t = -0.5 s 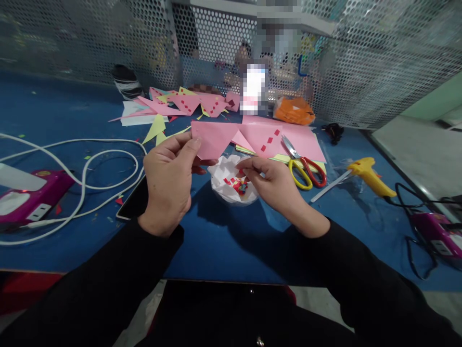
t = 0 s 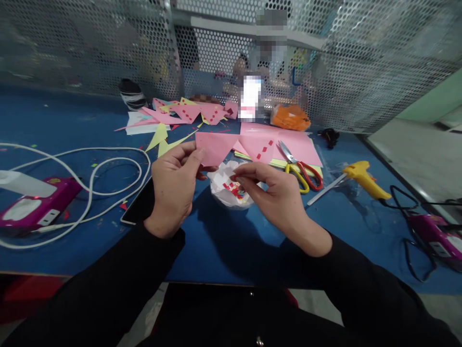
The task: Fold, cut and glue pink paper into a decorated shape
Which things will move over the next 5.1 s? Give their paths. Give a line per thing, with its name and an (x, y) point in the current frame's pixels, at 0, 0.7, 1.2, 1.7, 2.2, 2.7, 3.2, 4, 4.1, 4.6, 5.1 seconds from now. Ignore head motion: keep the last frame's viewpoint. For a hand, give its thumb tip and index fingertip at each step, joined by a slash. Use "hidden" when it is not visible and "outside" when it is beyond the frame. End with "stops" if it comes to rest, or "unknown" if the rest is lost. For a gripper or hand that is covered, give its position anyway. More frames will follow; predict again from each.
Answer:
pink paper cutout with red squares: (232, 145) (240, 171) (243, 169) (241, 169) (241, 168) (240, 170) (239, 165) (244, 174) (244, 173) (240, 177) (239, 182)
left hand: (207, 148)/(208, 145) (236, 171)/(229, 153) (242, 177)/(241, 178) (245, 180)/(244, 181) (244, 180)/(243, 184) (242, 181)/(243, 182) (243, 176)/(240, 179) (243, 180)/(241, 182) (244, 179)/(241, 184) (237, 172)/(233, 165) (239, 174)/(239, 172)
right hand: (241, 178)/(233, 174) (257, 167)/(250, 161) (259, 165)/(251, 157) (255, 173)/(235, 154) (253, 175)/(236, 158) (249, 175)/(236, 163) (250, 169)/(247, 172) (256, 172)/(252, 174) (255, 172)/(251, 176) (254, 175)/(249, 176) (249, 172)/(245, 175)

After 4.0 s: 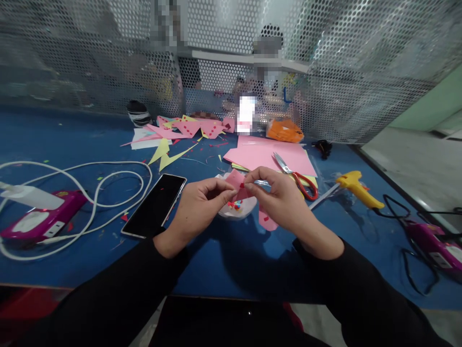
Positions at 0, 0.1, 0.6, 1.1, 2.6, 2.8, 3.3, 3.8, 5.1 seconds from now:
pink paper cutout with red squares: (239, 186) (239, 185) (235, 189) (234, 194) (237, 196) (235, 195) (231, 204) stops
small red square decoration: (242, 186) (242, 185) (240, 187) (234, 185) (233, 183) (233, 183) hidden hidden hidden
left hand: (238, 191)/(236, 193) (238, 191)/(236, 195) (232, 185)/(229, 177) (233, 186)/(235, 184) (234, 186)/(235, 183) (234, 186)/(233, 183) (232, 184)/(227, 195) stops
right hand: (250, 184)/(246, 186) (249, 184)/(246, 187) (248, 187)/(243, 188) (243, 184)/(239, 187) (245, 181)/(247, 177) (245, 183)/(246, 180) (239, 188)/(239, 186) (239, 189)/(239, 186) (242, 186)/(241, 183)

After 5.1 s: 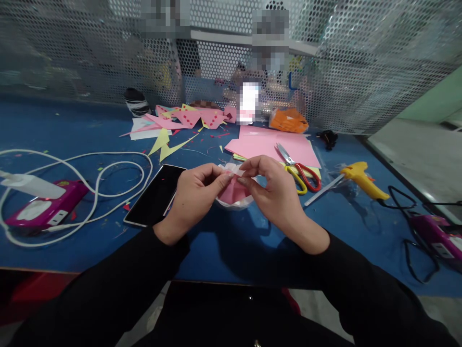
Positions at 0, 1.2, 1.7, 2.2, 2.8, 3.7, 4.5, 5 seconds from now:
pink paper cutout with red squares: (234, 192) (248, 168) (250, 168) (244, 157) (249, 164) stops
yellow hot glue gun: (363, 179) (358, 172) (358, 173) (340, 160) (268, 205) stops
small red square decoration: hidden (217, 157) (219, 158) (219, 156) (226, 160) stops
left hand: (235, 174)/(228, 186) (232, 167)/(228, 174) (231, 168)/(228, 175) (234, 171)/(230, 173) (239, 177)/(235, 173) stops
right hand: (244, 176)/(243, 172) (355, 184)/(356, 185) (351, 180)/(365, 183) (311, 171)/(308, 164) (258, 207)/(259, 202) stops

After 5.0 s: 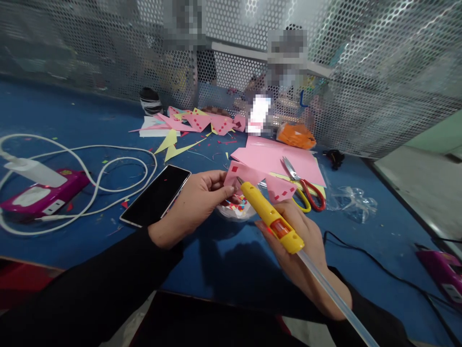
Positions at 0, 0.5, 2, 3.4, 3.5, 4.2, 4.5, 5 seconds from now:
pink paper cutout with red squares: (257, 175) (256, 176) (255, 171) (254, 168) (253, 169) (243, 160) (235, 151) (236, 153)
yellow hot glue gun: (272, 218) (272, 218) (328, 185) (368, 196) (367, 198) (360, 221) stops
small red square decoration: (235, 169) (235, 170) (227, 163) (225, 160) (224, 160) (214, 154) (204, 148) (206, 150)
left hand: (247, 187)/(242, 186) (244, 188)/(242, 186) (239, 181)/(235, 181) (236, 180)/(233, 178) (236, 179)/(233, 179) (230, 171)/(226, 169) (221, 165)/(217, 163) (223, 166)/(220, 166)
right hand: (261, 221)/(266, 217) (261, 220)/(267, 220) (306, 192)/(308, 189) (355, 203)/(384, 209) (357, 208)/(385, 211) (353, 210)/(350, 202) (240, 197)/(237, 202) (233, 194)/(231, 198)

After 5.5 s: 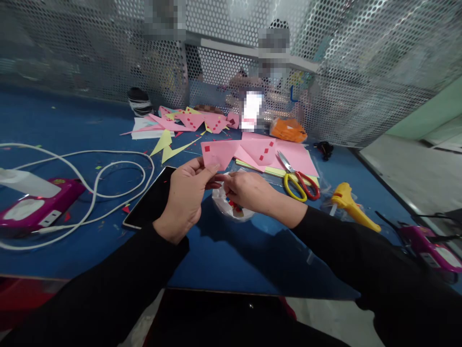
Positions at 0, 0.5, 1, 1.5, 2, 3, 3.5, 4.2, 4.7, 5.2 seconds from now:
pink paper cutout with red squares: (238, 150) (236, 151) (249, 170) (253, 175) (249, 175) (249, 177) (248, 174) (251, 175) (251, 181) (248, 179)
small red square decoration: (207, 148) (207, 149) (241, 162) (250, 163) (247, 167) stops
small red square decoration: hidden hidden (255, 168) hidden hidden (251, 187) (250, 185) (257, 179) stops
left hand: (225, 164)/(221, 163) (225, 163)/(220, 163) (253, 180)/(247, 177) (251, 184)/(235, 174) (254, 188)/(254, 188) (252, 189)/(251, 192) (251, 187)/(252, 189) (252, 187)/(251, 189) (249, 184)/(237, 174) (249, 180)/(250, 186)
right hand: (231, 191)/(230, 194) (239, 187)/(237, 191) (260, 169)/(263, 172) (261, 173)/(263, 177) (261, 175)/(263, 180) (260, 182)/(261, 186) (255, 184)/(255, 188) (261, 179)/(260, 182) stops

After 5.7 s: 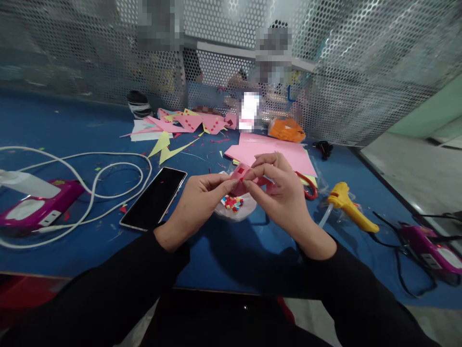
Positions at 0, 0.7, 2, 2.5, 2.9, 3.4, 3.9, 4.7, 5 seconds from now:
left hand: (241, 180)/(246, 185) (243, 181)/(247, 184) (243, 185)/(240, 193) stops
right hand: (250, 181)/(246, 182) (251, 178)/(253, 180) (246, 182)/(251, 167) (246, 181)/(250, 166) (247, 179)/(253, 166) (244, 180)/(251, 167) (250, 173)/(254, 161) (259, 170)/(254, 168) (242, 182)/(254, 181)

